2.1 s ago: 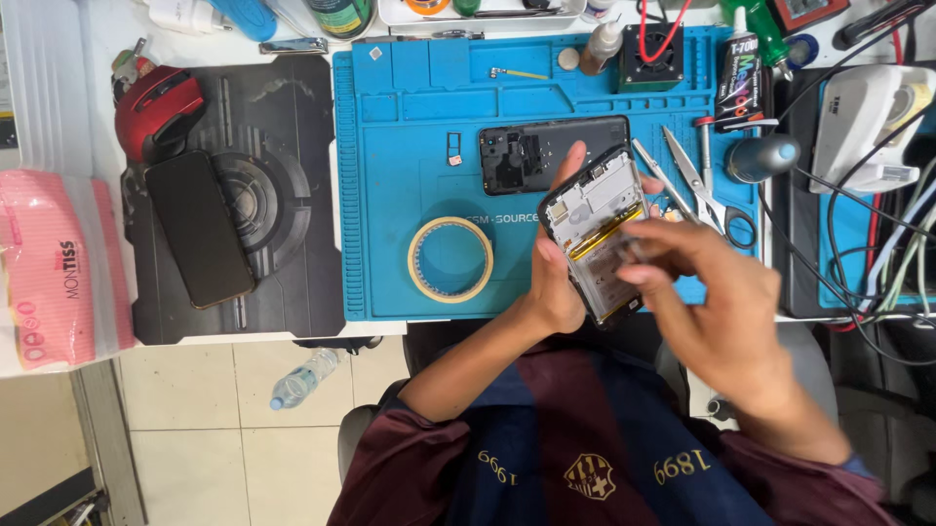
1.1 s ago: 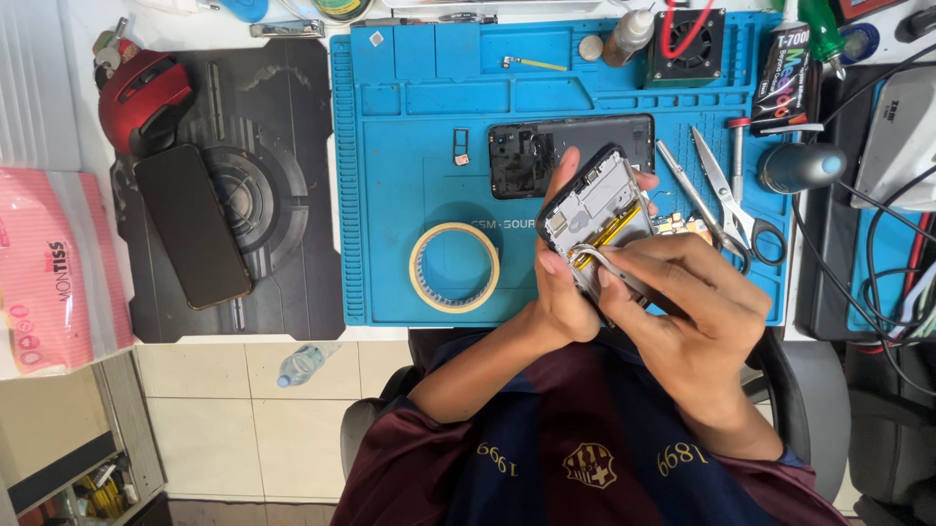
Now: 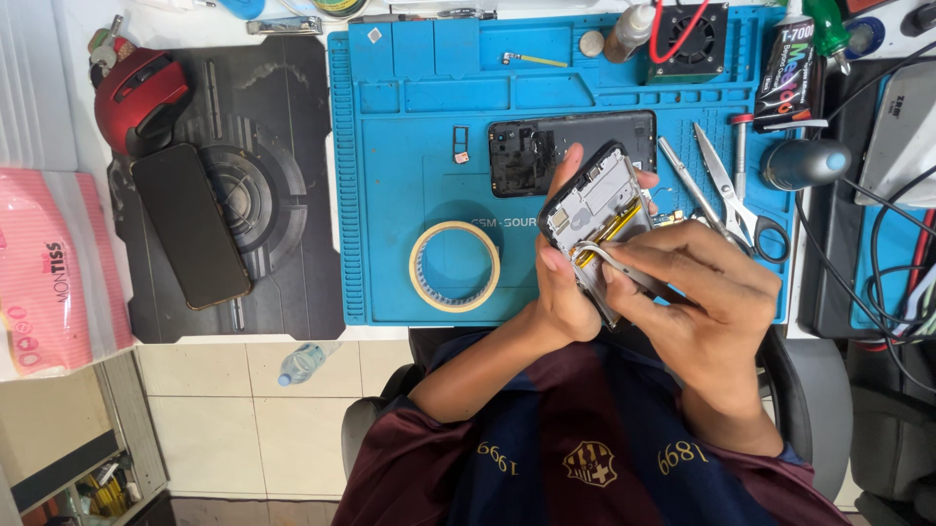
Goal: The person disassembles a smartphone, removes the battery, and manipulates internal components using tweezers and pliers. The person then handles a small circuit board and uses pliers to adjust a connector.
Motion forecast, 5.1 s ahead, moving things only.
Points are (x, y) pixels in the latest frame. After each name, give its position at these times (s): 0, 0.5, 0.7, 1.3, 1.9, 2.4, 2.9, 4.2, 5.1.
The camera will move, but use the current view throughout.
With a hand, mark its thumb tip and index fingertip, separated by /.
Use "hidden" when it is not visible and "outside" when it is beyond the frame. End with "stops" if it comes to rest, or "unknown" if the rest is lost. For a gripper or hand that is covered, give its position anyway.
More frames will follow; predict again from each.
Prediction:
curved metal tweezers: (635, 276) (639, 273) (639, 269) (636, 272) (648, 260) (642, 273) (629, 283) (621, 287) (624, 288)
left hand: (542, 257)/(570, 154) (538, 251)/(572, 153) (539, 252)/(572, 153) (541, 252)/(575, 154) (551, 244)/(594, 154) (548, 247)/(586, 151) (548, 253)/(577, 155) (542, 254)/(562, 151) (546, 258)/(565, 159)

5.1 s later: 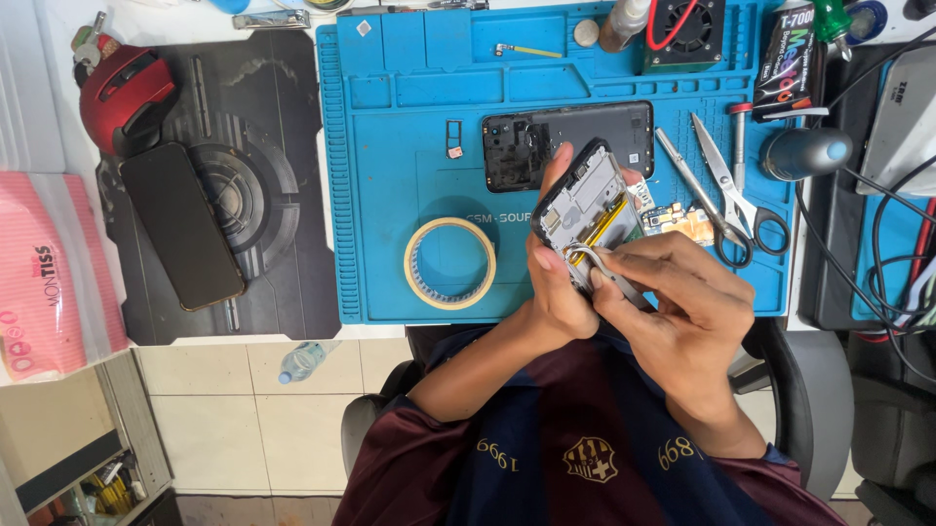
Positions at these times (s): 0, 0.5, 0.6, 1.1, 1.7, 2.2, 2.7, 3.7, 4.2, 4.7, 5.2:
opened smartphone chassis with battery: (594, 229) (590, 229) (591, 229) (591, 227) (595, 232) (614, 243) (623, 247) stops
curved metal tweezers: (620, 283) (618, 280) (618, 280) (617, 280) (621, 278) (640, 254) (646, 258) (646, 261) stops
left hand: (540, 254)/(559, 151) (533, 256)/(555, 154) (532, 255)/(554, 152) (532, 253)/(554, 151) (534, 258)/(564, 153) (560, 237)/(614, 156) (573, 240)/(631, 164) stops
right hand: (594, 277)/(608, 246) (593, 276)/(607, 245) (592, 278)/(606, 245) (592, 275)/(606, 245) (597, 274)/(611, 243) (618, 266)/(627, 234) (628, 264)/(636, 237) (623, 267)/(638, 235) (630, 271)/(641, 242) (621, 272)/(637, 242) (623, 274)/(638, 244)

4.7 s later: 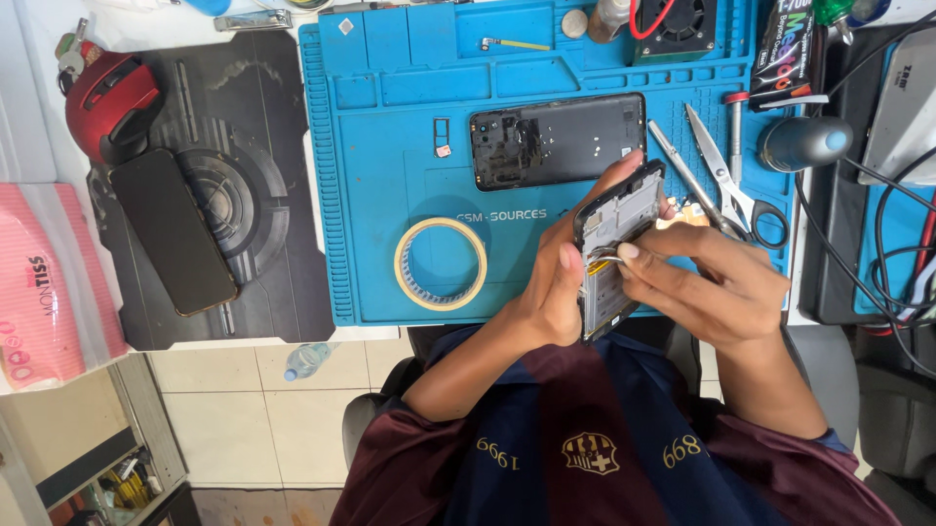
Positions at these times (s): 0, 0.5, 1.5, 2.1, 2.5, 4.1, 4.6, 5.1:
opened smartphone chassis with battery: (617, 250) (617, 253) (619, 254) (620, 256) (619, 257) (589, 251) (578, 259) (577, 264)
curved metal tweezers: (641, 267) (639, 268) (640, 272) (643, 274) (642, 275) (842, 33) hidden hidden
left hand: (562, 252)/(625, 163) (560, 253)/(628, 167) (564, 256)/(627, 167) (564, 260)/(626, 170) (565, 256)/(626, 171) (514, 204)/(592, 139) (499, 209)/(581, 142) (487, 229)/(566, 154)
right hand: (616, 272)/(630, 243) (617, 275)/(631, 244) (612, 276)/(629, 249) (617, 275)/(636, 252) (615, 281)/(632, 251) (820, 87)/(836, 58) unknown

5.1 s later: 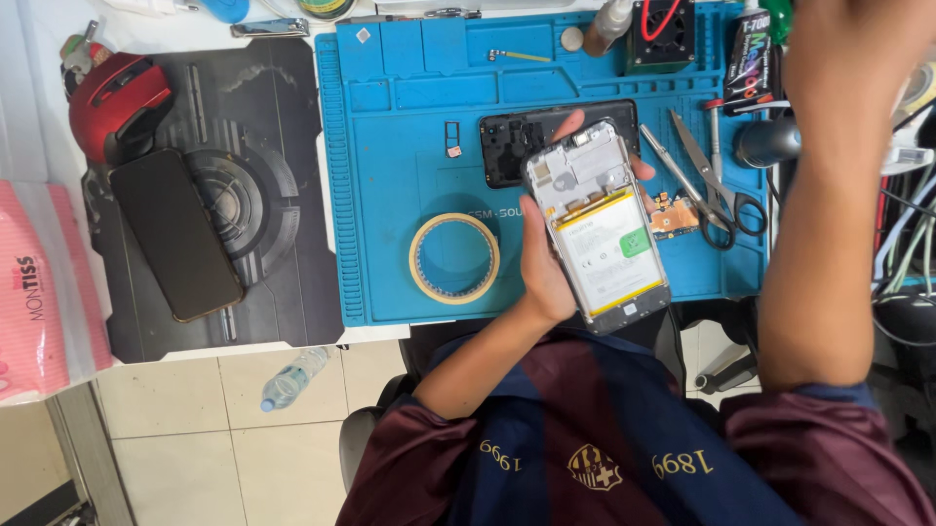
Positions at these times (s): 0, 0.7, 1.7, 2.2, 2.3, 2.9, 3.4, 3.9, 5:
opened smartphone chassis with battery: (597, 228) (646, 215) (646, 221) (637, 218) (633, 216) (623, 210) (627, 207) (626, 214) (642, 219)
curved metal tweezers: hidden (652, 265) (650, 267) (643, 254) (640, 254) (632, 252) (637, 250) (636, 252) (680, 219)
left hand: (514, 196)/(579, 131) (566, 254)/(603, 153) (570, 264)/(604, 162) (557, 248)/(608, 162) (556, 255)/(590, 156) (550, 255)/(565, 150) (553, 255)/(571, 149) (557, 257)/(576, 154) (582, 232)/(645, 146)

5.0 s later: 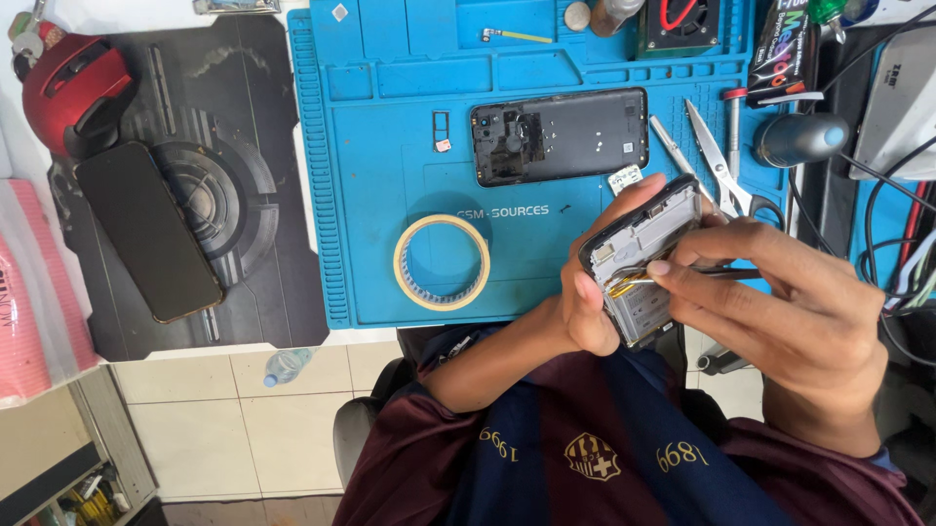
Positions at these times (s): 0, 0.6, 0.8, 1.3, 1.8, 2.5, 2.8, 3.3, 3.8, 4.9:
opened smartphone chassis with battery: (643, 263) (645, 261) (643, 260) (640, 262) (641, 262) (640, 262) (650, 270) (650, 292) (652, 295) (659, 288)
curved metal tweezers: (684, 275) (683, 270) (685, 276) (680, 280) (678, 274) (673, 291) (685, 311) (675, 352) (667, 346) (673, 325)
left hand: (575, 276)/(655, 176) (579, 274)/(655, 174) (573, 272)/(649, 172) (570, 275)/(645, 173) (576, 274)/(650, 177) (572, 270)/(651, 176) (569, 280)/(650, 189) (558, 301)/(645, 231) (558, 321)/(645, 253) (570, 303)/(666, 231)
right hand: (661, 303)/(669, 269) (665, 294)/(670, 263) (659, 295)/(666, 263) (654, 301)/(661, 267) (660, 296)/(663, 260) (663, 304)/(662, 273) (664, 315)/(679, 279) (650, 360)/(664, 338) (662, 367)/(656, 335) (663, 348)/(658, 317)

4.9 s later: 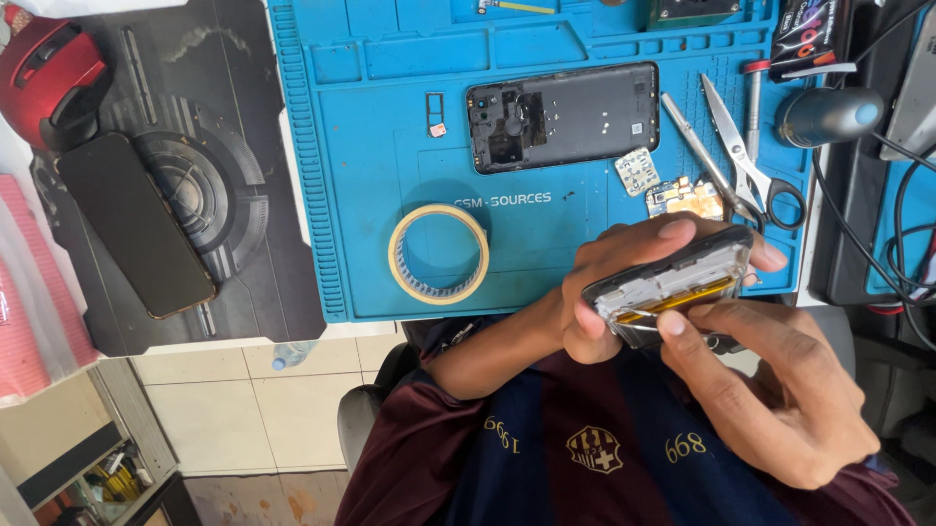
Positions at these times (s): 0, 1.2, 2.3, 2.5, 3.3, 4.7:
opened smartphone chassis with battery: (670, 295) (673, 264) (674, 260) (676, 260) (670, 260) (667, 258)
curved metal tweezers: (684, 330) (695, 296) (693, 287) (693, 287) (688, 283) (687, 282)
left hand: (572, 307)/(679, 232) (587, 267)/(692, 177) (590, 264)/(688, 177) (591, 266)/(696, 174) (590, 265)/(689, 173) (587, 265)/(692, 160)
right hand: (673, 352)/(668, 324) (665, 313)/(690, 279) (667, 309)/(687, 270) (670, 310)/(689, 271) (665, 306)/(686, 267) (661, 299)/(686, 267)

